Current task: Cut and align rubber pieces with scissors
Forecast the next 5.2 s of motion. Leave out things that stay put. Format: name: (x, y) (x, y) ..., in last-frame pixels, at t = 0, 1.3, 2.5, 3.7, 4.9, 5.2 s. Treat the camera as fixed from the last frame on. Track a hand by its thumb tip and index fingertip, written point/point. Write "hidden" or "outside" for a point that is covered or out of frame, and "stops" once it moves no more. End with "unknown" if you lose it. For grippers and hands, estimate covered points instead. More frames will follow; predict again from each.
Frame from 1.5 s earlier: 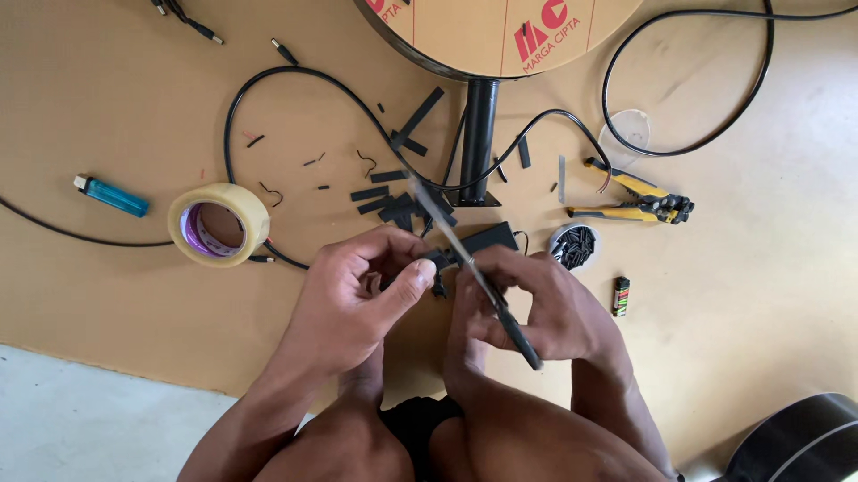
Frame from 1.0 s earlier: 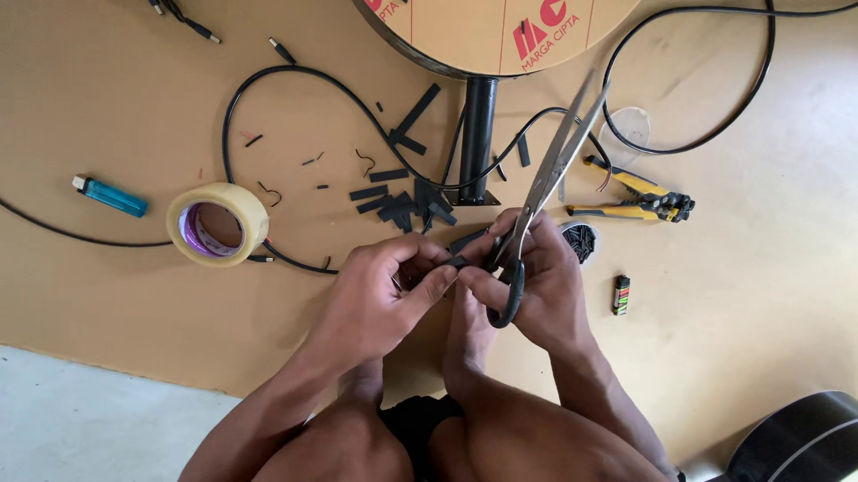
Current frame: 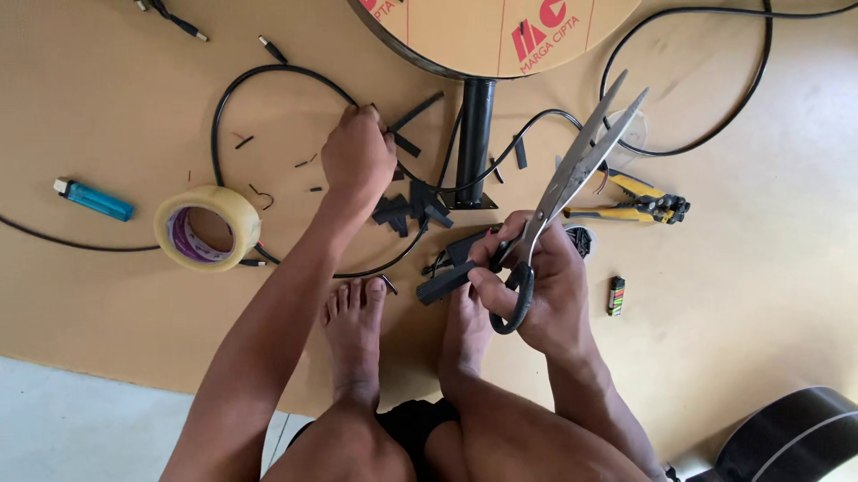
black-handled scissors: (552, 204) (649, 229) (646, 225) (637, 248) (612, 216) (615, 223)
stack of black rubber strips: (444, 284) (483, 262) (484, 263) (473, 259) stops
long black rubber strip: (416, 111) (511, 225) (512, 224) (514, 226) (547, 229) (542, 240)
left hand: (389, 137)/(377, 131) (443, 270)/(456, 254) (440, 273)/(456, 253) (449, 280)/(454, 248) (437, 269)/(410, 258) (448, 273)/(431, 257)
right hand: (472, 277)/(499, 236) (519, 256)/(577, 231) (515, 255)/(570, 234) (496, 266)/(560, 245) (494, 267)/(545, 229) (493, 262)/(548, 230)

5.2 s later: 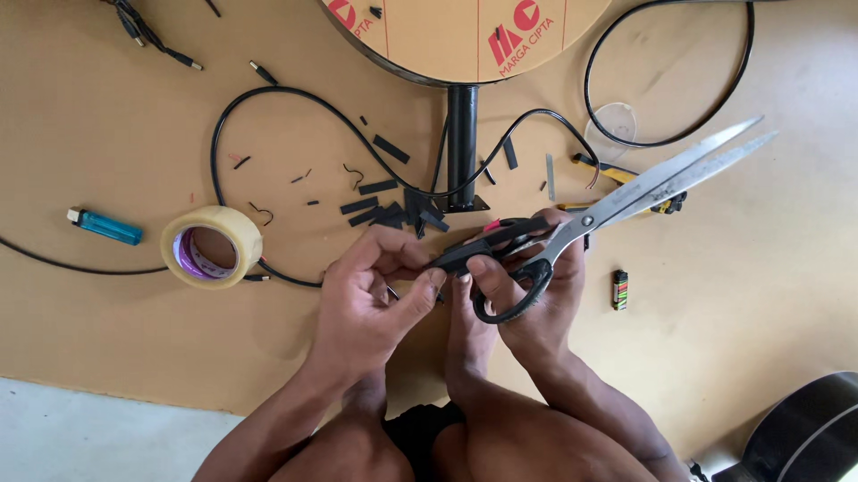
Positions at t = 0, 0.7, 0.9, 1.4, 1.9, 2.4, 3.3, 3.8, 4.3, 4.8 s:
black-handled scissors: (597, 216) (579, 226) (560, 204) (461, 274) (455, 277) (448, 273) (540, 196) (558, 198) (537, 204) (522, 230)
stack of black rubber strips: (460, 256) (465, 259) (442, 257) (406, 246) (413, 254) (406, 249) (445, 261) (452, 258) (442, 259) (441, 274)
long black rubber strip: (503, 234) (496, 247) (475, 240) (440, 223) (447, 232) hidden hidden hidden hidden hidden
short black rubber strip: hidden hidden hidden hidden hidden (379, 139) (397, 126) hidden hidden hidden
left hand: (436, 275)/(420, 261) (449, 269)/(452, 253) (432, 266)/(432, 255) (395, 258)/(401, 254) (403, 267)/(410, 264) (393, 259)/(398, 259) (395, 134)/(384, 127) (398, 127)/(395, 132) (436, 253)/(439, 248) (437, 269)/(434, 267)
right hand: (482, 262)/(534, 227) (459, 276)/(513, 243) (462, 281)/(500, 227) (472, 358)/(452, 293) (462, 345)/(450, 301) (442, 329)/(435, 292) (464, 258)/(499, 219) (481, 259)/(513, 226) (463, 263)/(492, 226) (460, 265)/(486, 233)

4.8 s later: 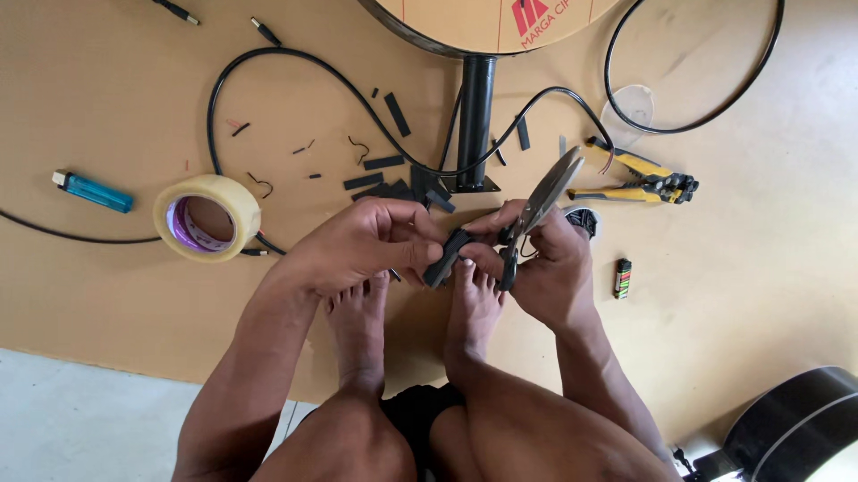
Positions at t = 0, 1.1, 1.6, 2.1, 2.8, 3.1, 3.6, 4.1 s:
black-handled scissors: (534, 214) (518, 232) (493, 248) (462, 212) (639, 95) (624, 94) (600, 105) (533, 225)
stack of black rubber strips: (446, 257) (438, 277) (439, 291) (433, 272) (414, 250) (404, 236) (328, 213) (261, 221)
left hand: (442, 252)/(438, 250) (442, 271)/(435, 266) (442, 298)/(448, 276) (438, 270)/(439, 256) (415, 244)/(424, 246) (403, 232)/(413, 224) (328, 212)/(335, 196) (271, 216)/(265, 194)
right hand: (466, 248)/(496, 216) (456, 272)/(473, 240) (453, 276)/(467, 249) (451, 275)/(460, 208) (614, 137)/(640, 98) (606, 126)/(628, 111) (593, 141)/(612, 128) (497, 196)/(504, 195)

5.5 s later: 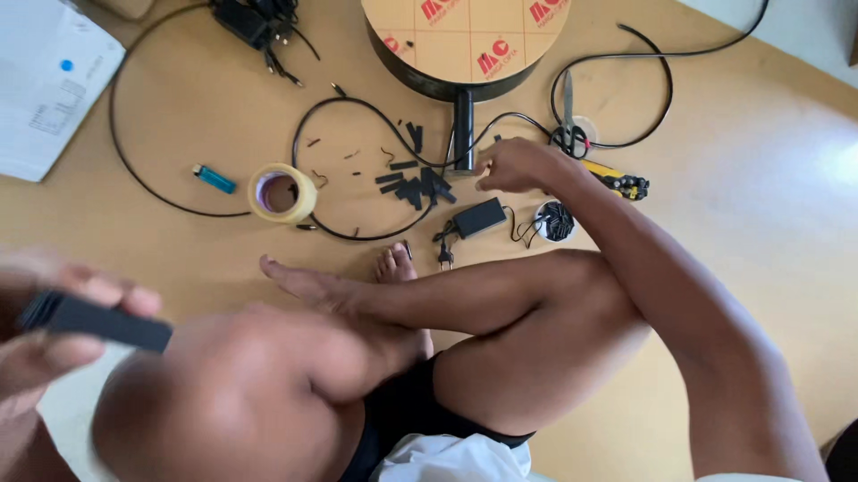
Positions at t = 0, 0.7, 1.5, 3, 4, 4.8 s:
stack of black rubber strips: (101, 323) (355, 173) (367, 143) (376, 207) stops
left hand: (89, 349)/(92, 285) (354, 169)/(367, 153) (376, 138)/(371, 132) (386, 202)/(378, 190) (394, 197)/(392, 191) (386, 193)/(383, 187)
right hand: (474, 186)/(473, 177) (454, 139)/(444, 136) (451, 123)/(450, 119) (454, 190)/(456, 163) (399, 208)/(408, 186) (395, 224)/(392, 189)

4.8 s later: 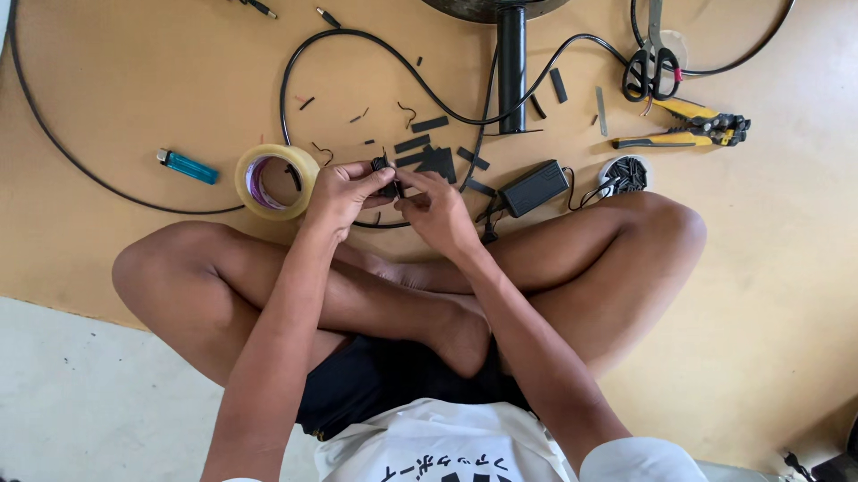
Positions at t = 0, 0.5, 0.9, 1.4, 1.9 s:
stack of black rubber strips: (386, 179) (388, 183) (385, 181) (394, 201) (391, 200)
left hand: (394, 171)/(392, 166) (400, 175)/(398, 173) (389, 173)/(392, 170) (404, 197)/(405, 195) (403, 192)/(406, 192)
right hand: (404, 200)/(397, 165) (424, 170)/(428, 164) (402, 211)/(395, 154) (394, 239)/(395, 158) (388, 227)/(387, 166)

